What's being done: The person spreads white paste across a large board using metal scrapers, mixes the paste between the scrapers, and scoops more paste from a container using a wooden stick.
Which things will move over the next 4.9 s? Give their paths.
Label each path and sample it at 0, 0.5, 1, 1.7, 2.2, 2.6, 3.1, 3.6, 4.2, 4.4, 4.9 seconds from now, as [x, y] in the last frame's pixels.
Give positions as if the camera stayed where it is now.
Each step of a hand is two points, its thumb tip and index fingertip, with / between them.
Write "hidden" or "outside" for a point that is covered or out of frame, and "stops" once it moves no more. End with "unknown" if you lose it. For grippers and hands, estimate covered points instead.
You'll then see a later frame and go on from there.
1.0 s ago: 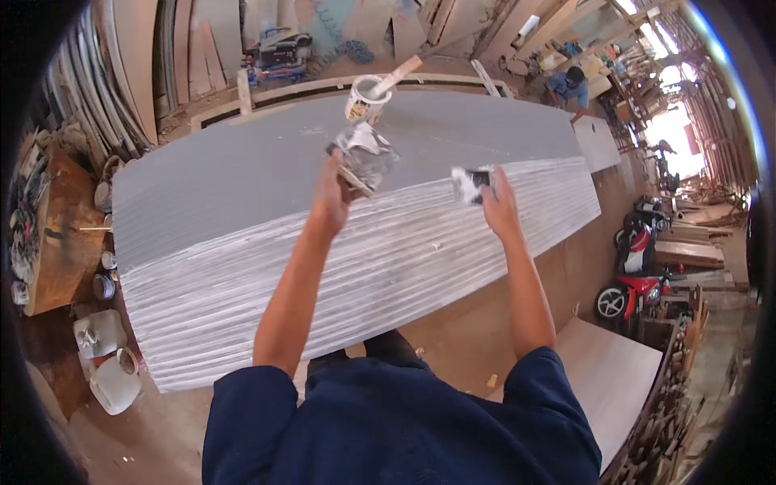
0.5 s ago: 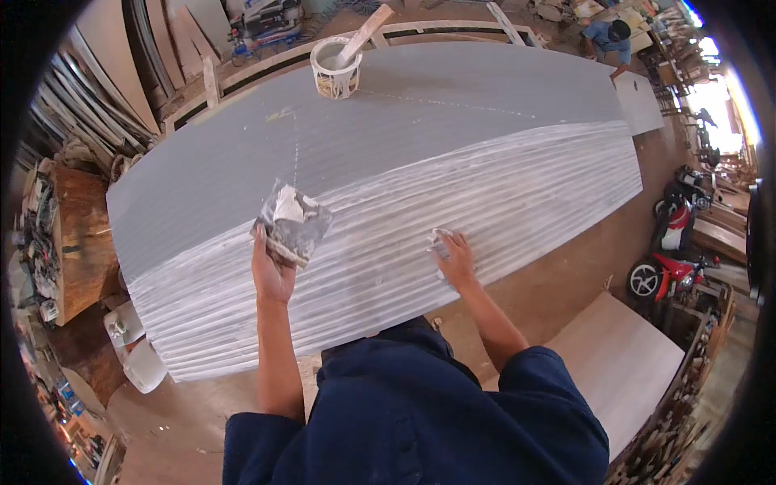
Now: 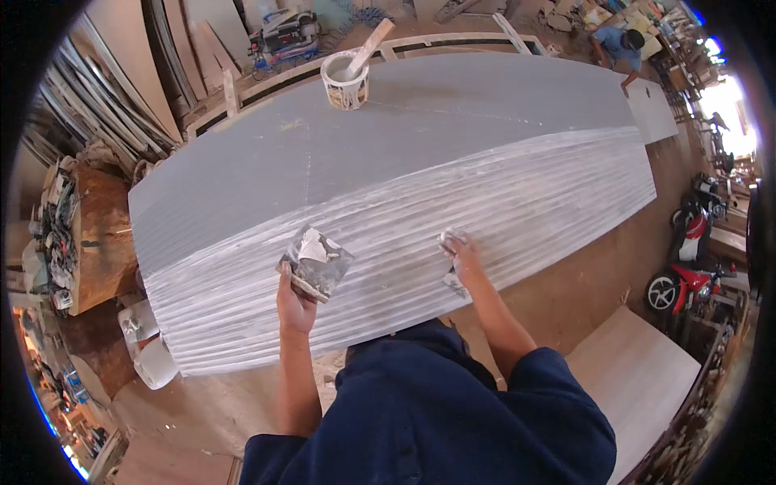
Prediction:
wide metal scraper loaded with paste: [316, 263] [315, 270] [318, 237] [308, 130] [309, 118] [332, 90] [334, 75] [316, 82] [319, 85] [320, 86] [315, 103]
wooden stick: [369, 48] [366, 47] [354, 50] [371, 55] [383, 57] [402, 43] [378, 52] [352, 91] [376, 58] [371, 53] [361, 52]
left hand: [284, 264]/[299, 251] [283, 274]/[298, 261] [285, 239]/[302, 230] [280, 139]/[295, 125] [286, 123]/[299, 110] [310, 94]/[320, 89] [307, 75]/[320, 67] [295, 82]/[310, 73] [292, 88]/[305, 80] [291, 91]/[304, 83] [290, 104]/[303, 99]
right hand: [449, 240]/[445, 233] [361, 72]/[358, 65] [350, 46]/[359, 44] [370, 47]/[375, 46] [394, 45]/[396, 46] [428, 30]/[433, 27] [401, 54]/[399, 44] [383, 123]/[369, 107] [406, 68]/[404, 59] [404, 60]/[401, 52] [366, 51]/[370, 47]

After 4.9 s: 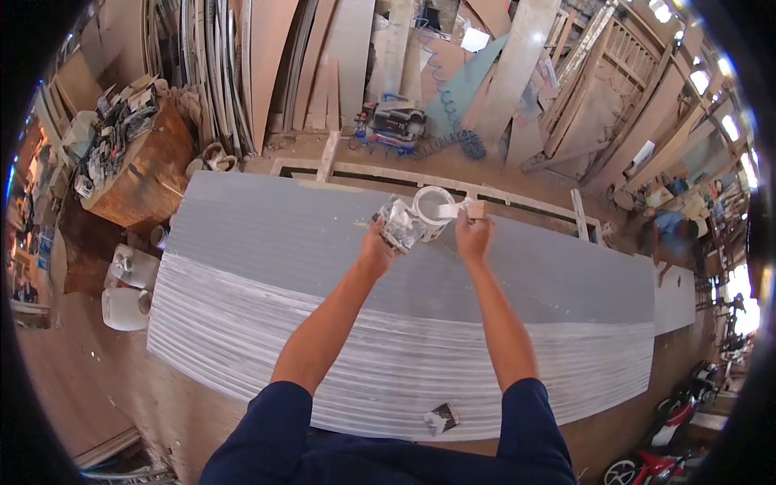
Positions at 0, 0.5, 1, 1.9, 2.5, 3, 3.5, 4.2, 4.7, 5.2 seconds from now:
wide metal scraper loaded with paste: [400, 226] [386, 228] [424, 219] [417, 223] [418, 223] [406, 240] [365, 362] [312, 478] outside outside
small dark metal scraper: [440, 420] [440, 420] [440, 420] [440, 420] [440, 420] [440, 420] [446, 418] outside outside outside
wooden stick: [461, 211] [470, 210] [493, 211] [486, 233] [491, 225] [469, 200] [461, 205] stops
left hand: [380, 216]/[391, 215] [371, 218]/[384, 215] [404, 214]/[413, 210] [401, 216]/[413, 210] [397, 217]/[407, 213] [385, 234]/[400, 228] [322, 354]/[359, 346] [287, 481]/[307, 465] outside outside
right hand: [464, 209]/[468, 206] [478, 206]/[486, 208] [519, 213]/[524, 208] [508, 232]/[513, 226] [512, 229]/[517, 220] [473, 198]/[484, 196] [441, 420]/[466, 400] outside outside outside

